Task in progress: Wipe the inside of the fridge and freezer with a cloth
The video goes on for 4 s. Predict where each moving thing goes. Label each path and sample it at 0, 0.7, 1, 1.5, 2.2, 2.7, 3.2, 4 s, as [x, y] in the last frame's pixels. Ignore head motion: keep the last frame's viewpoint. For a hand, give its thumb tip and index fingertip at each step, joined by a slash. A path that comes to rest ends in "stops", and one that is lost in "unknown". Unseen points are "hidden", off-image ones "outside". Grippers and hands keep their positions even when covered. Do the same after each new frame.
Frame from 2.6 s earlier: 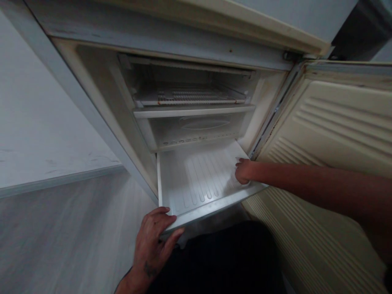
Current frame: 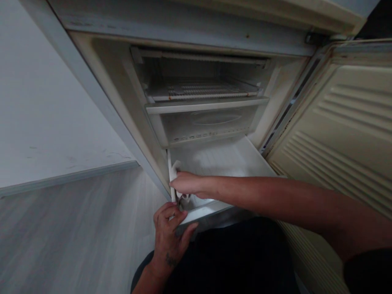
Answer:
white cloth: hidden [196, 200] [246, 187] [233, 189] [233, 192] [266, 182] [225, 205] [202, 218]
left hand: [191, 220]/[185, 214] [189, 219]/[176, 204] [192, 217]/[179, 206] [192, 217]/[180, 206] [191, 218]/[175, 210] [190, 217]/[180, 207] [177, 216]/[181, 208] [181, 209]/[183, 208]

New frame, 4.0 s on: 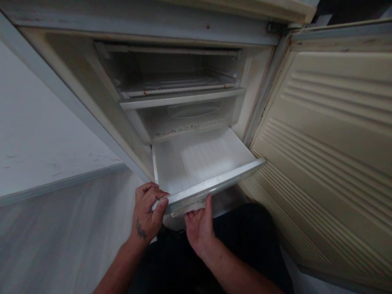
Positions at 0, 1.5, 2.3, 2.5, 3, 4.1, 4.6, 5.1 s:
white cloth: [191, 207] [199, 243] [228, 239] [227, 241] [223, 235] [216, 140] [156, 186] [183, 211]
translucent white plastic freezer drawer: [203, 168] [203, 171] [202, 169] [199, 164] [197, 153] [195, 146] stops
left hand: [166, 199]/[169, 199] [195, 236]/[200, 236] [208, 211]/[202, 199] [205, 195]/[195, 188] [199, 174]/[190, 165] [170, 276]/[179, 256] [170, 275]/[179, 257] [159, 213]/[166, 205]
right hand: [211, 196]/[197, 191] [208, 237]/[202, 234] [231, 238]/[228, 237] [235, 244]/[234, 244] [230, 220]/[226, 221] [211, 152]/[212, 144] [156, 193]/[159, 181] [186, 195]/[180, 193]

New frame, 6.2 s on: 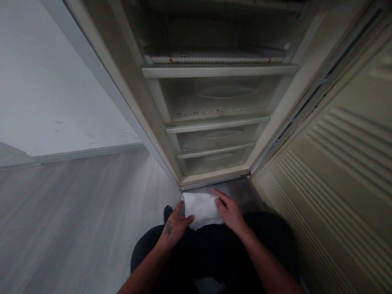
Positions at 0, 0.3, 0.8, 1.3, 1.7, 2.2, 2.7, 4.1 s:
white cloth: [202, 208] [206, 217] [204, 214] [206, 204] [196, 214] [198, 227] [201, 228] [224, 211]
left hand: [195, 216]/[182, 201] [194, 215]/[180, 200] [193, 213]/[190, 201] [199, 197]/[194, 183] [200, 201]/[200, 180] [177, 195]/[193, 193] [176, 210]/[197, 212] [202, 206]/[186, 191]
right hand: [215, 202]/[211, 189] [215, 209]/[213, 186] [215, 202]/[210, 192] [222, 196]/[219, 188] [207, 192]/[204, 189] [212, 201]/[201, 210] [212, 214]/[206, 200] [246, 186]/[246, 186]

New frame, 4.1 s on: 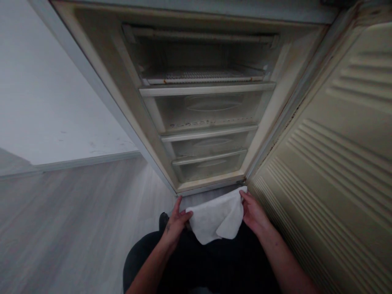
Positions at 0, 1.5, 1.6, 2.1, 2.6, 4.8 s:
white cloth: [217, 216] [207, 226] [204, 222] [195, 223] [199, 210] [183, 186]
left hand: [195, 211]/[182, 197] [200, 206]/[202, 206] [196, 209]/[199, 207] [193, 210]/[194, 208] [189, 217]/[188, 204] [152, 239]/[156, 234]
right hand: [238, 190]/[238, 191] [220, 203]/[210, 211] [218, 203]/[208, 209] [214, 204]/[208, 202] [208, 212]/[208, 196] [176, 180]/[174, 181]

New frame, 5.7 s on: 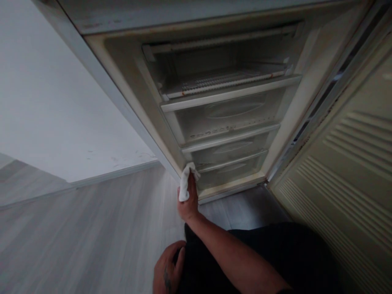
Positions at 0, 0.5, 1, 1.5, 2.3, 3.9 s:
white cloth: [187, 180] [166, 176] [209, 165] [267, 145] [230, 157] [215, 178]
right hand: [180, 190]/[187, 172] [168, 192]/[155, 177] [213, 175]/[203, 168] [255, 154]/[270, 141] [228, 166]/[224, 154] [205, 184]/[218, 174]

